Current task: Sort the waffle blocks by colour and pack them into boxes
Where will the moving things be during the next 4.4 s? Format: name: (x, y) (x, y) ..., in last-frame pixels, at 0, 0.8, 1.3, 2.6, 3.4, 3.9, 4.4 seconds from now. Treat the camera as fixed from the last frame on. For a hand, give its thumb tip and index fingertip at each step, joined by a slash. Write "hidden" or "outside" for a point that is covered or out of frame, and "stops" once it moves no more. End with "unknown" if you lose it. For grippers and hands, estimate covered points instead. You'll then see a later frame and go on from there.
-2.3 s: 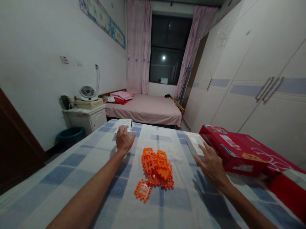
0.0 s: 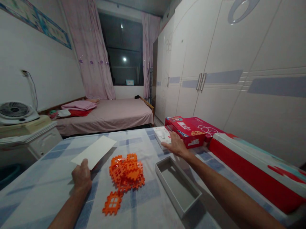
plain white box: (95, 153) (98, 154) (100, 155) (102, 154) (102, 153) (102, 153) hidden
white printed box lid: (163, 136) (208, 149) (218, 162) (222, 164) stops
bunch of orange waffle blocks: (132, 171) (132, 171) (132, 171) (129, 175) (144, 156) (179, 175) (179, 175)
right hand: (163, 144)/(170, 134) (216, 164)/(216, 147) (224, 172)/(225, 160) (125, 190)/(125, 166) (144, 160)/(141, 151) (173, 158)/(171, 152) (109, 190)/(116, 162)

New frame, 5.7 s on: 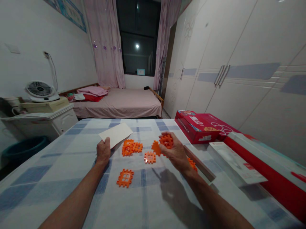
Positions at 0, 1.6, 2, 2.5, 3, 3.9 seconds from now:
open white box tray: (198, 167) (198, 167) (191, 162) (189, 159) stops
bunch of orange waffle blocks: (164, 142) (188, 158) stops
right hand: (161, 145)/(162, 136) (203, 170)/(198, 173) (196, 176)/(190, 170) (192, 158)/(187, 154) (180, 149)/(175, 151) (134, 150)/(136, 141)

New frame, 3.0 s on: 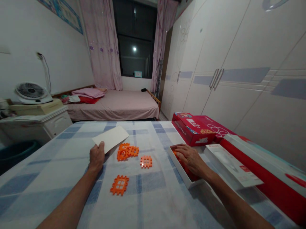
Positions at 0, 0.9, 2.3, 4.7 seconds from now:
bunch of orange waffle blocks: (128, 151) (129, 150) (183, 155) (182, 160)
right hand: (177, 153)/(172, 155) (129, 155)/(132, 145) (183, 153)/(186, 146) (193, 160)/(187, 157)

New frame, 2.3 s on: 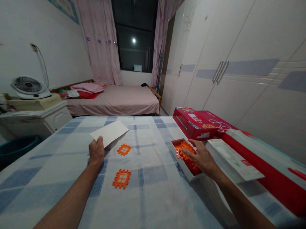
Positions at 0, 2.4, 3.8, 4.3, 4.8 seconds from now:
orange window waffle block: (122, 179) (122, 179) (121, 179) (122, 148) (138, 143)
orange waffle block: (124, 149) (124, 149) (124, 149) (121, 152) (137, 145)
right hand: (185, 148)/(188, 141) (195, 154)/(189, 152) (113, 192)/(120, 171) (120, 153)/(124, 147) (136, 147)/(136, 139)

